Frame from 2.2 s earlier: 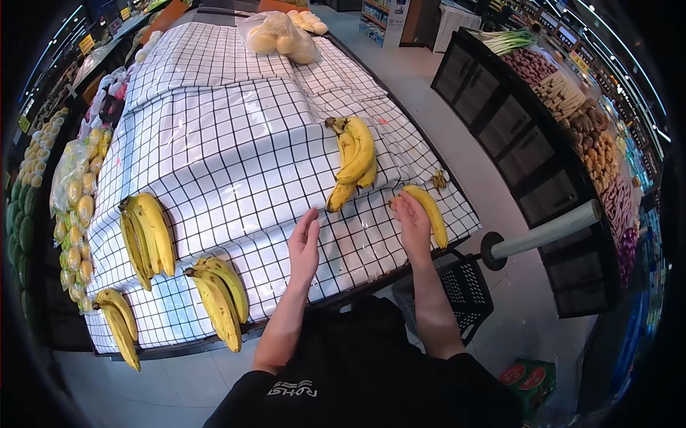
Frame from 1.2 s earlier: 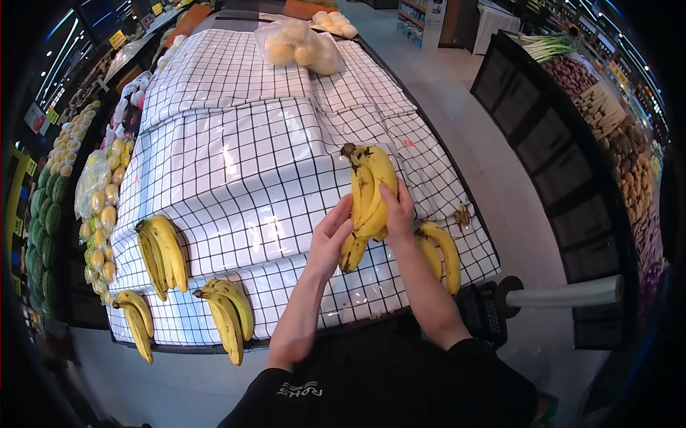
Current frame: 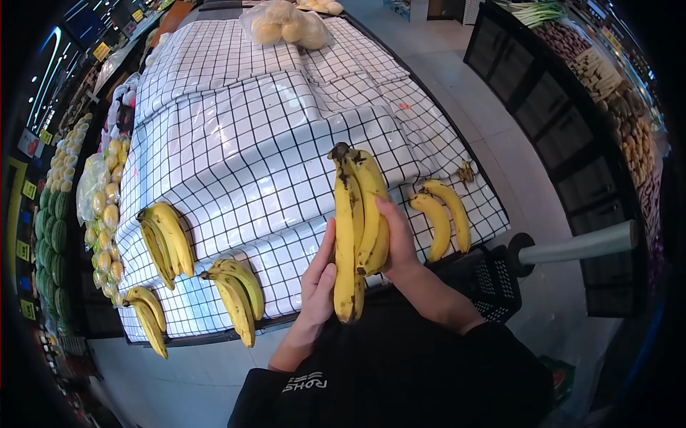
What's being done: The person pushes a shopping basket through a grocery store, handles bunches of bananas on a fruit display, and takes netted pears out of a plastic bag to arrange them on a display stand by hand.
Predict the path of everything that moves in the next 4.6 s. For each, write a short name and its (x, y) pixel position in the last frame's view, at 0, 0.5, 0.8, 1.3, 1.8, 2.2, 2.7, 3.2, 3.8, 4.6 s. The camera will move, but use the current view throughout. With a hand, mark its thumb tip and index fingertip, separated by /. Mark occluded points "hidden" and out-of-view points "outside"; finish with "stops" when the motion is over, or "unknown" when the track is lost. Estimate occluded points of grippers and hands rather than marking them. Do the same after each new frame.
large bunch of yellow bananas: (358, 223) (354, 238) (362, 253) (367, 252) stops
left hand: (333, 263)/(333, 224) (336, 269)/(339, 239) (350, 270)/(350, 255) (356, 259)/(361, 253) (354, 262)/(355, 258) (342, 262)/(351, 262) (345, 264)/(352, 264) (342, 267)/(351, 267) (335, 263)/(344, 260) (338, 262)/(347, 263)
right hand: (381, 197)/(357, 192) (367, 218)/(361, 206) (366, 239)/(366, 227) (370, 239)/(380, 222) (374, 238)/(382, 225) (393, 239)/(390, 229) (397, 239)/(392, 231) (420, 299)/(423, 289) (530, 214)/(519, 199) (460, 284)/(457, 278)

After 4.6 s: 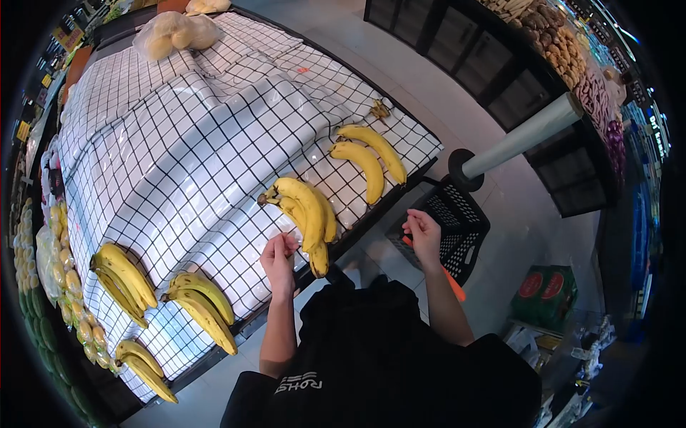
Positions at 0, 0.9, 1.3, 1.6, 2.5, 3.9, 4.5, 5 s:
black shopping basket with orange handle: (450, 227) (460, 235) (470, 242) (469, 243) (478, 219) (493, 180) (481, 158) (465, 133)
left hand: (279, 236)/(289, 234) (444, 267)/(441, 258) (446, 275)/(445, 266) (445, 267)/(435, 268) (465, 262)/(449, 261) (493, 217)/(484, 224) (492, 194)/(486, 201) (486, 167)/(481, 173)
right hand: (411, 215)/(406, 212) (447, 286)/(450, 283) (445, 290)/(448, 284) (442, 293)/(445, 291) (480, 264)/(476, 271) (506, 213)/(504, 219) (503, 185)/(502, 190) (495, 156)/(494, 161)

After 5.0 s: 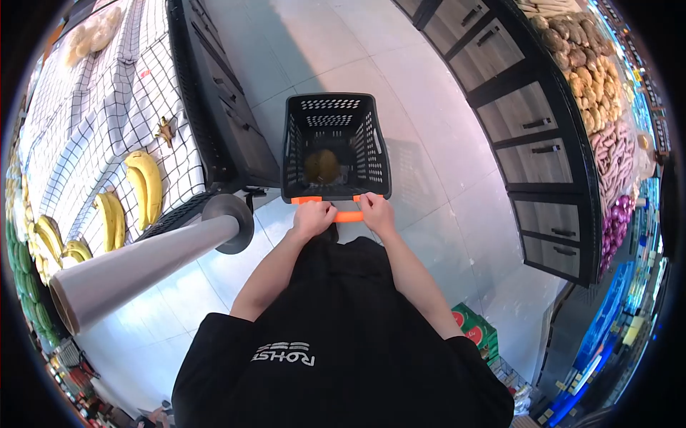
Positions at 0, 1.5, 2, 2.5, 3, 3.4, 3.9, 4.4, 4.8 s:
black shopping basket with orange handle: (334, 148) (316, 64) (286, 31) (267, 15) outside outside outside outside outside
left hand: (333, 208)/(328, 212) (314, 99)/(314, 110) (298, 53)/(297, 63) (287, 32)/(285, 41) (273, 10)/(272, 18) outside/(264, 4) outside outside outside
right hand: (363, 195)/(364, 200) (345, 94)/(349, 100) (321, 46)/(328, 55) (294, 25)/(304, 31) (281, 3)/(290, 9) outside outside outside outside

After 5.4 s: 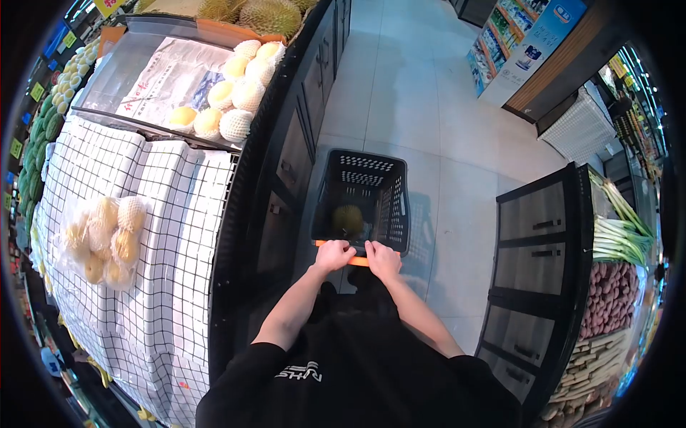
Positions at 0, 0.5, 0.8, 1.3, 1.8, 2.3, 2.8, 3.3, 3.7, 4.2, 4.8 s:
black shopping basket with orange handle: (362, 201) (375, 170) (374, 157) (365, 131) (359, 108) (358, 98) (363, 84) (355, 83) (354, 85) (358, 80) (353, 83)
left hand: (352, 249)/(346, 253) (358, 215)/(350, 220) (359, 201)/(351, 207) (364, 171)/(358, 178) (365, 150)/(357, 157) (364, 136)/(358, 143) (362, 116)/(356, 124) (356, 111)/(354, 118) (352, 112)/(351, 115) (352, 109)/(349, 113) (352, 112)/(346, 107)
right hand: (368, 242)/(373, 252) (371, 217)/(377, 225) (373, 201)/(378, 210) (374, 171)/(378, 178) (374, 142)/(379, 152) (376, 133)/(380, 140) (368, 119)/(374, 126) (358, 120)/(359, 118) (354, 121)/(353, 119) (355, 117)/(352, 115) (352, 115)/(353, 115)

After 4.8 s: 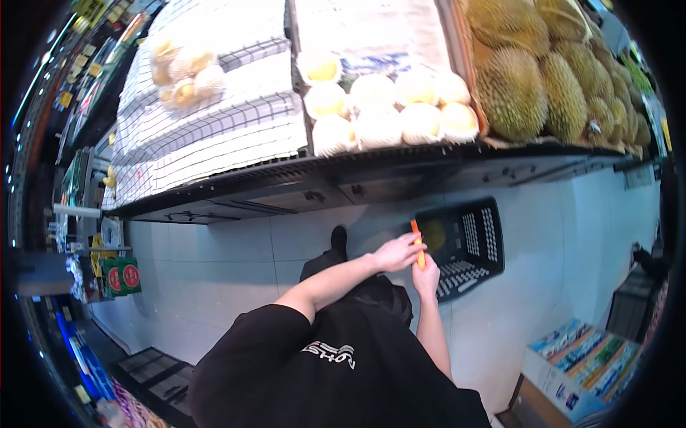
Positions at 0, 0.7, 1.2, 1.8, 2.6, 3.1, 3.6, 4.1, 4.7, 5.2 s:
black shopping basket with orange handle: (458, 246) (417, 206) stops
clear plastic bag of netted pears: (185, 75) (185, 75) (196, 70) (198, 72) (143, 79) (174, 108) (197, 106) (208, 101) (223, 95) (230, 92)
yellow pear in white foam net: hidden hidden hidden hidden (94, 51) (146, 62) (173, 57) (186, 57) (200, 52) (193, 47)
left hand: (416, 258)/(424, 246) (272, 165)/(287, 158) (146, 65)/(147, 66) (155, 49)/(163, 48) (100, 85)/(109, 77) (130, 104)/(145, 102) (156, 104)/(172, 99) (173, 100)/(185, 98) (187, 80)/(201, 75) (197, 77)/(212, 77)
right hand: (414, 257)/(419, 255) (317, 167)/(320, 161) (203, 57)/(207, 58) (183, 27)/(187, 30) (145, 24)/(147, 30) (193, 58)/(191, 65) (218, 54)/(216, 62) (231, 55)/(228, 62) (253, 53)/(247, 57) (226, 30)/(228, 29)

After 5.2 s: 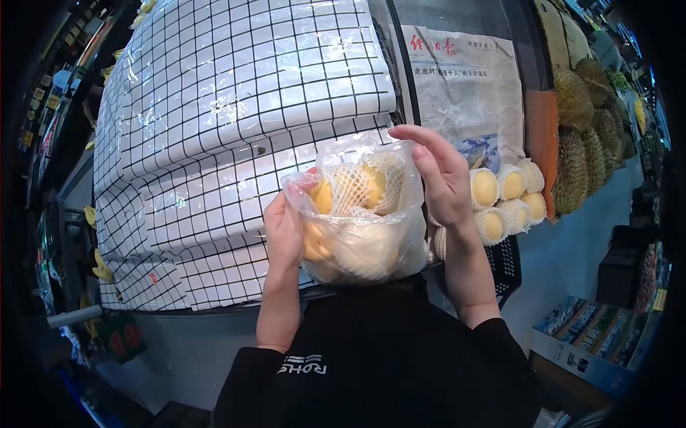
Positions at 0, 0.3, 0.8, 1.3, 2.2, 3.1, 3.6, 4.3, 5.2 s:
clear plastic bag of netted pears: (359, 214) (359, 221) (365, 222) (365, 220) (364, 224) (354, 188) stops
yellow pear in white foam net: (383, 182) (383, 182) (388, 184) (388, 178) (449, 180) (436, 257) (416, 268) (490, 275) (502, 151)
left hand: (292, 185)/(316, 183) (300, 190)/(319, 182) (303, 191)/(320, 182) (302, 192)/(317, 181) (291, 193)/(287, 171) (400, 298)/(371, 185) (390, 306)/(324, 205) (449, 319)/(417, 226) (477, 198)/(472, 171)
right hand: (419, 145)/(400, 128) (370, 191)/(363, 167) (381, 201)/(361, 160) (375, 200)/(365, 132) (468, 179)/(439, 142) (400, 295)/(446, 181) (385, 315)/(431, 195) (432, 314)/(463, 206) (483, 169)/(484, 123)

